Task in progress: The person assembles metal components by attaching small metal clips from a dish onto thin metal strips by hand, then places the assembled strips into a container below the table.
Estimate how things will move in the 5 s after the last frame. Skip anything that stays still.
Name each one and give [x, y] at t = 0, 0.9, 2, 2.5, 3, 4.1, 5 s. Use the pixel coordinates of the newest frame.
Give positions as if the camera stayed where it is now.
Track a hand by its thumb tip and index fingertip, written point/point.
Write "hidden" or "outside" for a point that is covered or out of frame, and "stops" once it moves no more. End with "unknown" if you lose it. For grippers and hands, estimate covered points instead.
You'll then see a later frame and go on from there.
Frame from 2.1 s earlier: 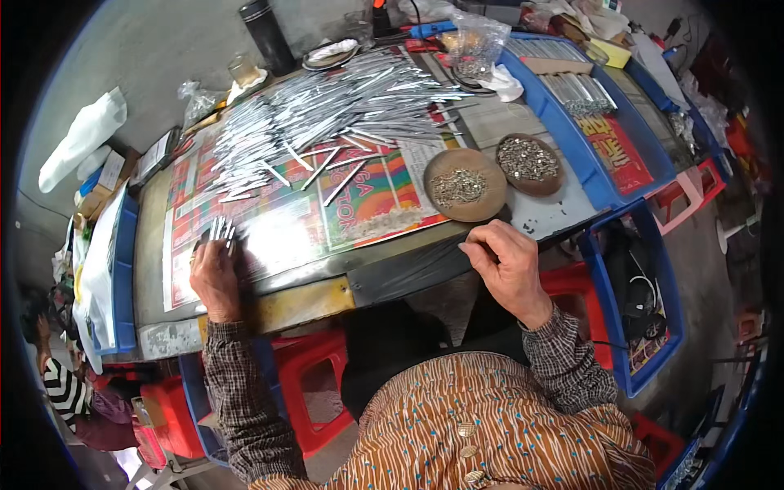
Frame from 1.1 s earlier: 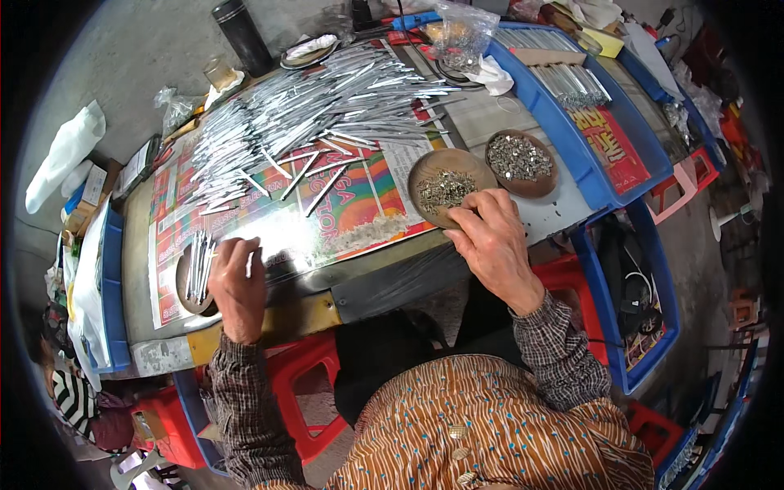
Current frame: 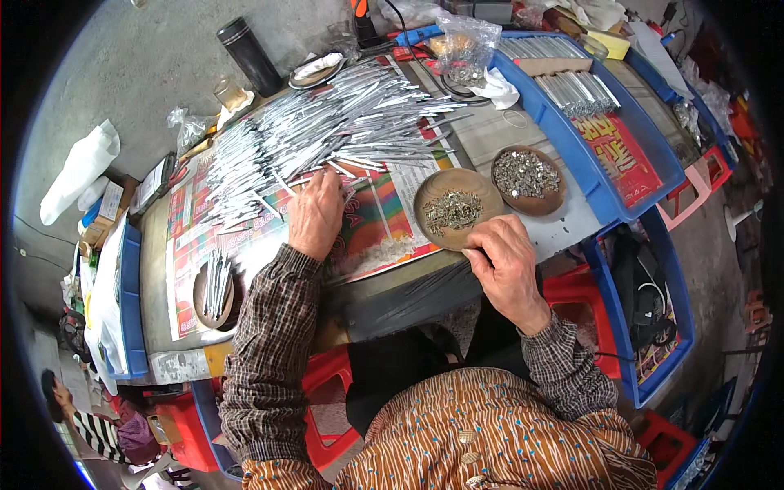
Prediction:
thin silver metal strip: [352, 183] [415, 304] [425, 306] [431, 304] [436, 305] [429, 283] [433, 284]
left hand: [334, 190]/[333, 185] [404, 326]/[405, 315] [413, 332]/[413, 316] [421, 332]/[420, 316] [422, 324]/[424, 312] [408, 300]/[422, 284] [413, 303]/[423, 286]
right hand: [470, 253]/[475, 245] [434, 305]/[439, 297] [436, 305]/[441, 298] [435, 300]/[432, 283] [438, 300]/[429, 292] [515, 215]/[520, 194] [516, 211]/[523, 200]

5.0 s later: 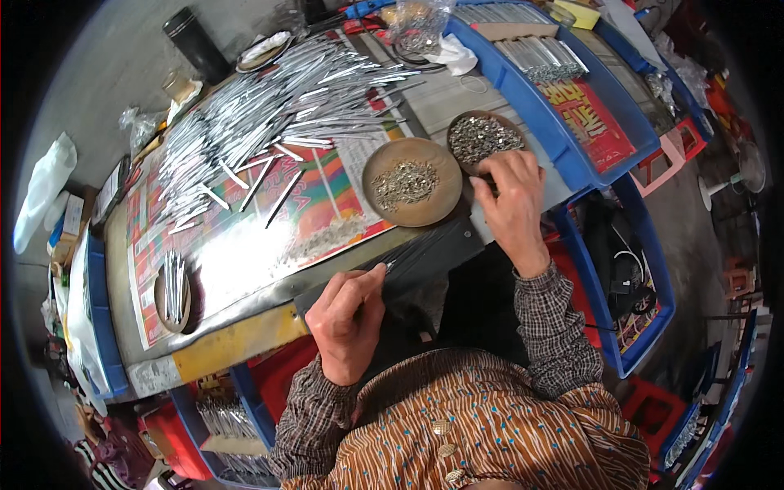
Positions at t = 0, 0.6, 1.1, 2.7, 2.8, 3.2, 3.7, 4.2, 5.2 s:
thin silver metal strip: [387, 267] [383, 282] [388, 294] stops
left hand: [370, 289]/[377, 270] [373, 297]/[376, 282] [378, 307]/[381, 293] [374, 304]/[375, 288] [374, 303]/[375, 287] [375, 303]/[376, 291] [365, 305]/[369, 299] [367, 302]/[375, 297] [377, 305]/[380, 291]
right hand: [476, 181]/[483, 169] [418, 272]/[417, 265] [397, 303]/[398, 292] [389, 292]/[396, 281] [389, 292]/[396, 281] [392, 294]/[405, 275] [397, 294]/[406, 276] [406, 296]/[403, 282] [391, 294]/[396, 279]

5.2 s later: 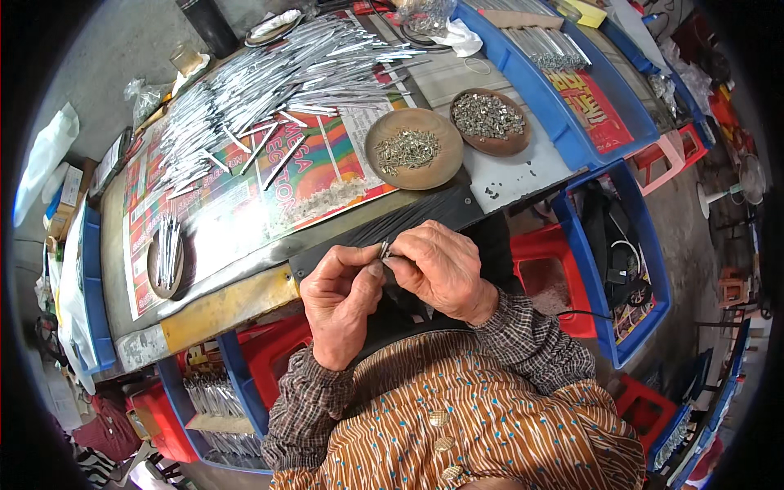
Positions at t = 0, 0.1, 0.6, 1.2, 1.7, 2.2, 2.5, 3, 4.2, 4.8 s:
thin silver metal strip: [383, 252] [384, 251] [382, 251] [378, 258] [382, 256] [378, 251] [379, 252] [353, 256] [380, 257] [379, 259]
right hand: [390, 257]/[396, 239] [389, 257]/[396, 240] [393, 260]/[402, 214] [391, 235]/[406, 184] [381, 265]/[400, 241] [373, 261]/[393, 248] [373, 266]/[394, 250] [395, 235]/[415, 229] [382, 269]/[397, 253] [376, 265]/[392, 263]

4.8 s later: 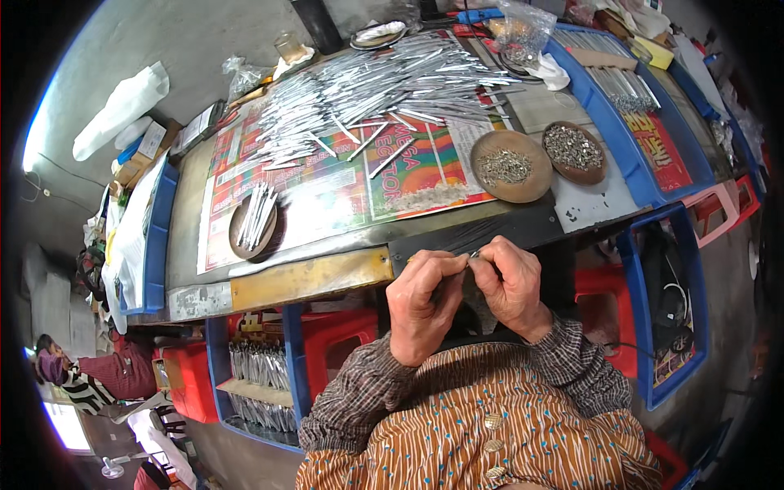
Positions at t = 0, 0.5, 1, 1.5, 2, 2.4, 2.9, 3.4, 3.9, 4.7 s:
thin silver metal strip: [472, 256] [267, 205] [263, 199] [266, 197] hidden hidden hidden hidden hidden hidden
thin silver metal strip: [391, 158] [391, 158] [391, 158] [391, 158] [391, 158] [391, 158] [404, 146] [426, 169] [468, 241] [475, 248]
left hand: [451, 271]/[457, 262] [269, 221]/[271, 218] [258, 213]/[259, 208] [272, 211]/[272, 207] [333, 215]/[336, 203] [375, 184]/[375, 176] [394, 152]/[390, 147] [409, 180]/[409, 177] [461, 255]/[465, 234] [471, 266]/[470, 244]
right hand: [468, 261]/[483, 262] [484, 247]/[500, 245] [516, 214]/[521, 199] [497, 209]/[501, 183] [502, 209]/[508, 188] [507, 210]/[509, 193] [511, 210]/[516, 199] [514, 218]/[521, 210] [485, 249]/[486, 240] [485, 252]/[490, 245]

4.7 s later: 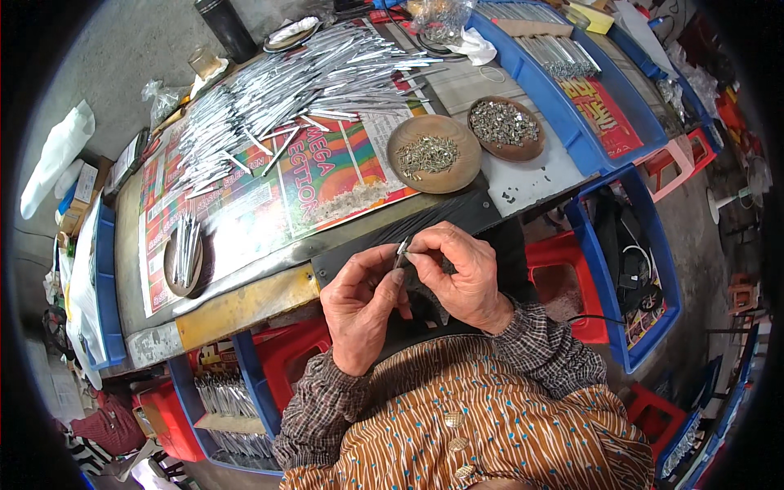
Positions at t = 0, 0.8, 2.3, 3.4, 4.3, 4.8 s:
thin silver metal strip: [401, 254] [412, 246] [404, 228] [404, 254] [415, 257] [416, 260]
left hand: [401, 272]/[398, 248] [399, 268]/[399, 247] [384, 257]/[397, 228] [392, 271]/[395, 256] [406, 274]/[409, 257] [403, 275]/[405, 259]
right hand: [414, 253]/[418, 247] [415, 251]/[418, 237] [502, 164]/[506, 154] [445, 240]/[448, 231] [420, 264]/[423, 253] [420, 268]/[431, 246]

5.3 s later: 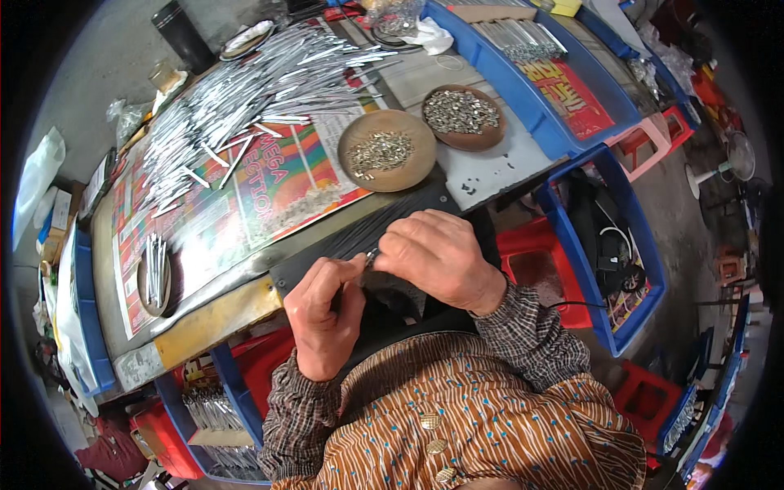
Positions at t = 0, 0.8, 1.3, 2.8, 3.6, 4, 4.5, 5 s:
thin silver metal strip: [370, 257] [355, 255] [360, 255] [364, 258] [309, 275] [370, 223] [363, 256] [356, 263]
left hand: [349, 279]/[358, 263] [338, 273]/[348, 260] [351, 272]/[351, 257] [357, 276]/[356, 263] [296, 298]/[304, 275] [353, 241]/[361, 224] [350, 279]/[353, 261] [336, 279]/[337, 270]
right hand: [380, 262]/[387, 244] [377, 262]/[373, 243] [373, 263]/[374, 244] [358, 269]/[376, 258] [380, 233]/[397, 227] [380, 232]/[398, 228] [362, 268]/[375, 251] [361, 268]/[376, 261]

